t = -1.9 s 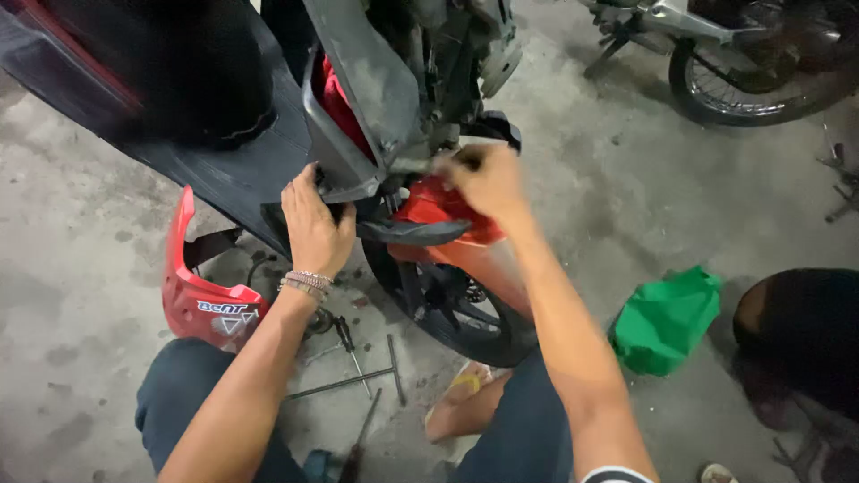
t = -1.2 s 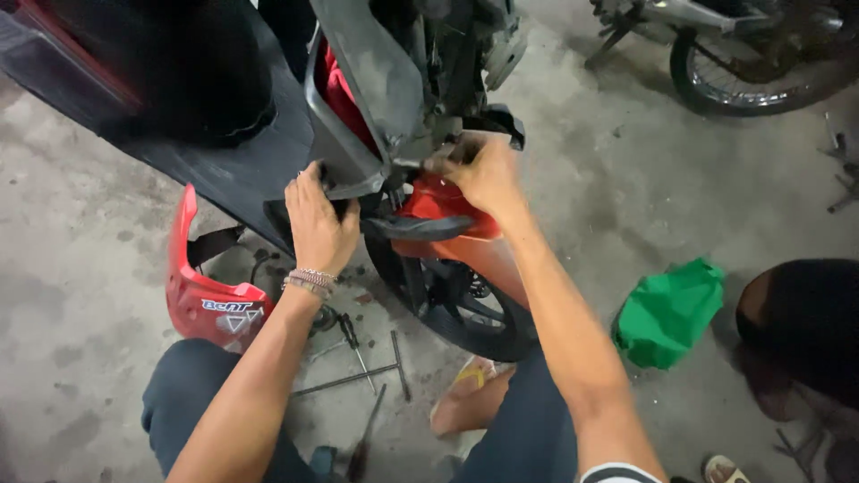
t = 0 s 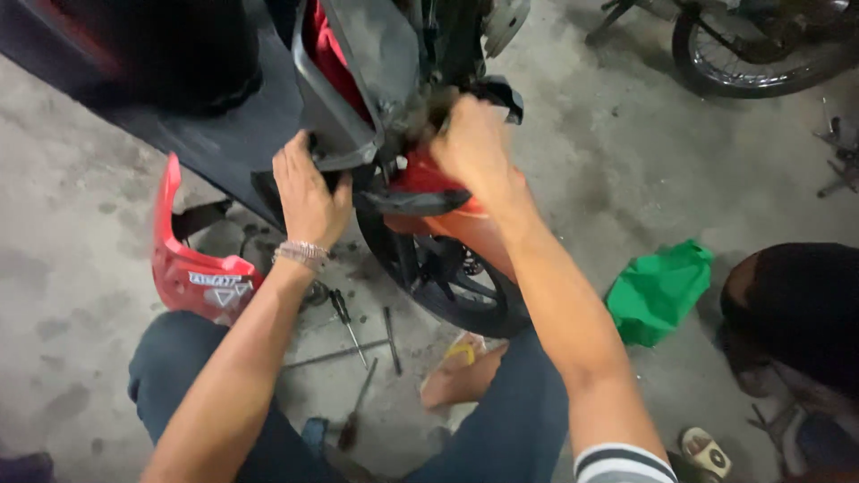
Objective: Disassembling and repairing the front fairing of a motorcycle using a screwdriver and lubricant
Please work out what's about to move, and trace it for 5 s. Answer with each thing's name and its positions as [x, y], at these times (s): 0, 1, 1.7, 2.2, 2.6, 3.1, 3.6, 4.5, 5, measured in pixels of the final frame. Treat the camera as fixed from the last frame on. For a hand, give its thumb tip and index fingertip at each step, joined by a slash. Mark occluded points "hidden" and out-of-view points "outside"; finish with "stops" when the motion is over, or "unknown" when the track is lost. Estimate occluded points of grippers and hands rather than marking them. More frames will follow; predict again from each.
small dirty cleaning brush: [427, 134] [425, 134] [427, 137] [424, 122] [443, 120] [495, 108] [573, 169] [463, 124] [455, 136]
clear plastic bottle of dark liquid with black cap: [315, 294] [315, 294] [315, 294] [315, 294] [315, 294] [315, 294] [315, 294] [335, 252] [393, 272]
left hand: [348, 177]/[310, 133] [341, 175]/[307, 135] [343, 175]/[306, 130] [339, 170]/[308, 131] [337, 171]/[307, 130] [348, 165]/[311, 126] [322, 281]/[270, 250] [345, 261]/[319, 216] [398, 282]/[376, 244]
right hand: [438, 144]/[448, 136] [425, 134]/[434, 117] [439, 148]/[449, 136] [426, 119]/[434, 101] [450, 131]/[454, 103] [498, 110]/[501, 100] [563, 181]/[569, 175] [463, 121]/[474, 120] [471, 134]/[477, 142]

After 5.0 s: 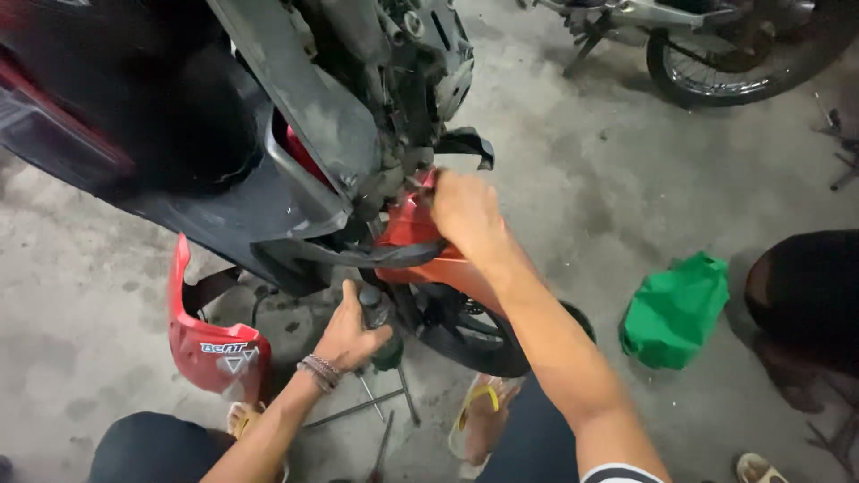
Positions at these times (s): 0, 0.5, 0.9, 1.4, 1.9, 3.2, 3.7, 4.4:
small dirty cleaning brush: [424, 189] [427, 193] [449, 176] [458, 177] [465, 170] [456, 177] [446, 185] [468, 173]
left hand: [390, 333]/[366, 298] [383, 325]/[366, 289] [385, 325]/[368, 286] [398, 324]/[368, 271] [389, 323]/[372, 267] [394, 316]/[372, 265] [385, 325]/[369, 271] [386, 320]/[367, 268]
right hand: [438, 186]/[446, 192] [425, 199]/[438, 202] [454, 179]/[465, 181] [462, 177]/[467, 175] [474, 172]/[473, 169] [463, 182]/[464, 186] [452, 196]/[451, 185] [467, 170]/[474, 167]

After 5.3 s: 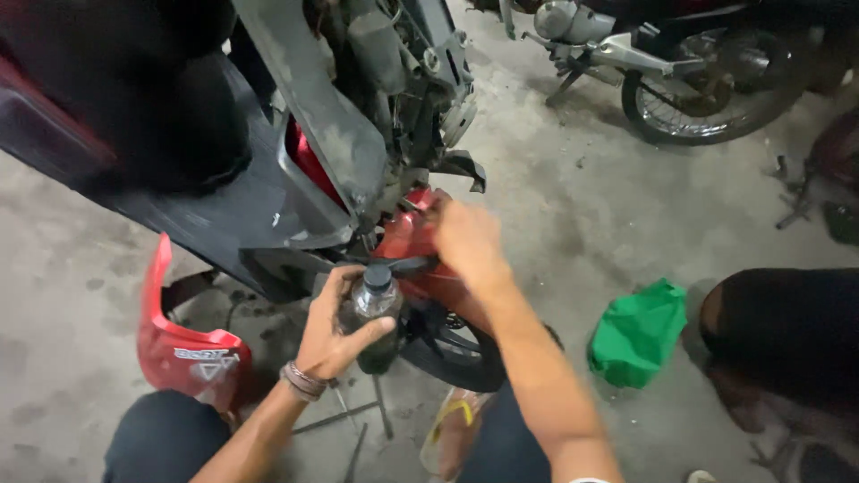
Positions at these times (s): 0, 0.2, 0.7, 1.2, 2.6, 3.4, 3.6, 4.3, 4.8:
small dirty cleaning brush: [423, 211] [410, 213] [415, 201] [421, 197] hidden hidden hidden [411, 189] [413, 168]
right hand: [439, 222]/[441, 220] [421, 222]/[424, 216] [420, 216]/[419, 217] [432, 208]/[427, 195] [413, 217]/[423, 198] [392, 210]/[398, 195] [423, 200]/[433, 192] [416, 191]/[416, 182] [416, 168]/[421, 162]

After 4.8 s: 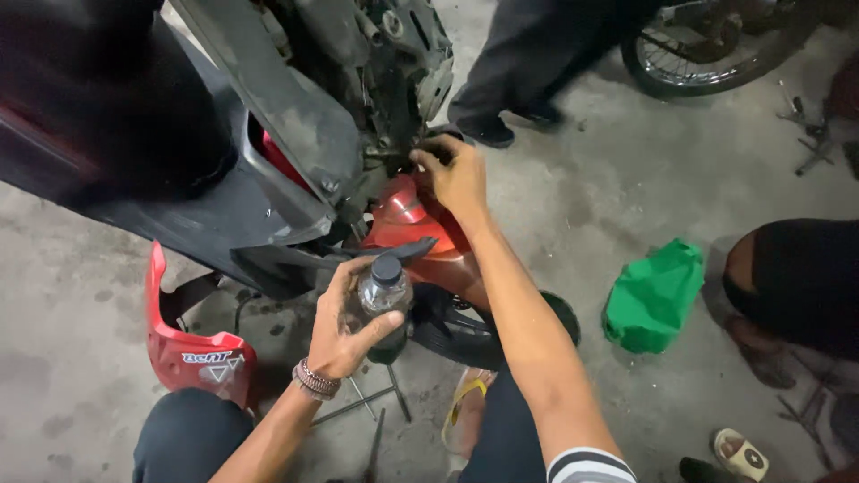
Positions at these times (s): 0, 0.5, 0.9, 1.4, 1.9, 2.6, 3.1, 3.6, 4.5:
small dirty cleaning brush: [409, 158] [407, 164] [401, 168] [448, 142] [422, 155] [408, 175] [406, 168] [410, 169] [397, 179]
right hand: [412, 158]/[417, 152] [408, 166]/[414, 161] [408, 170]/[413, 162] [449, 146]/[454, 143] [418, 154]/[429, 147] [406, 185]/[404, 179] [401, 172]/[399, 166] [415, 169]/[406, 158] [392, 178]/[398, 186]

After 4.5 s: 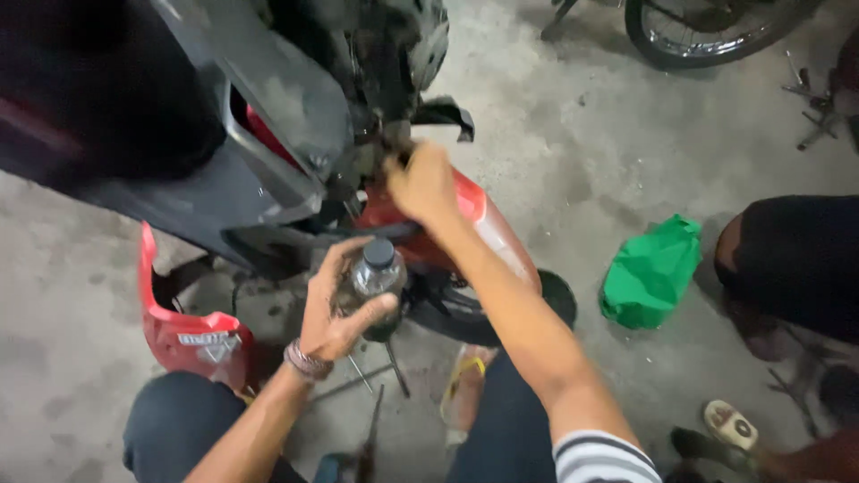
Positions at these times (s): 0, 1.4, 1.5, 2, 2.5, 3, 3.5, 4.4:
small dirty cleaning brush: [392, 157] [397, 160] [405, 152] [413, 143] [421, 141] [425, 139] [464, 129] [495, 134]
clear plastic bottle of dark liquid with black cap: [378, 287] [376, 292] [372, 295] [367, 295] [364, 289] [372, 288] [364, 294] [336, 290]
left hand: [401, 303]/[377, 241] [398, 307]/[374, 245] [395, 308]/[371, 247] [390, 307]/[369, 247] [384, 298]/[360, 241] [393, 302]/[367, 243] [383, 303]/[358, 247] [334, 297]/[339, 239]
right hand: [387, 156]/[394, 165] [393, 170]/[408, 171] [412, 149]/[416, 149] [424, 146]/[423, 143] [426, 148]/[429, 142] [427, 149]/[427, 140] [456, 140]/[463, 137] [511, 148]/[504, 133]

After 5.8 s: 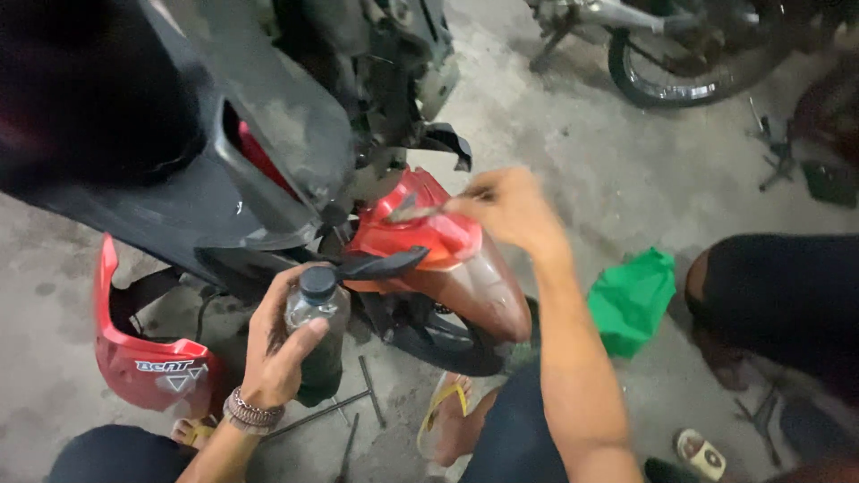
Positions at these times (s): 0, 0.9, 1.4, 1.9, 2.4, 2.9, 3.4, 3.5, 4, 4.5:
small dirty cleaning brush: [440, 209] [406, 168] [396, 181] [424, 192] [403, 187] [383, 181] [402, 167] [399, 166] [391, 175] [426, 169]
left hand: [324, 329]/[325, 268] [341, 302]/[326, 271] [334, 304]/[326, 269] [329, 302]/[321, 267] [326, 300]/[316, 268] [330, 305]/[320, 270] [336, 303]/[326, 268] stops
right hand: [456, 208]/[463, 205] [421, 164]/[431, 161] [414, 188]/[418, 157] [420, 178]/[452, 173] [417, 173]/[425, 173] [383, 186]/[402, 176] [400, 164]/[422, 152] [402, 169]/[425, 161] [392, 174]/[418, 164] [432, 168]/[451, 164]

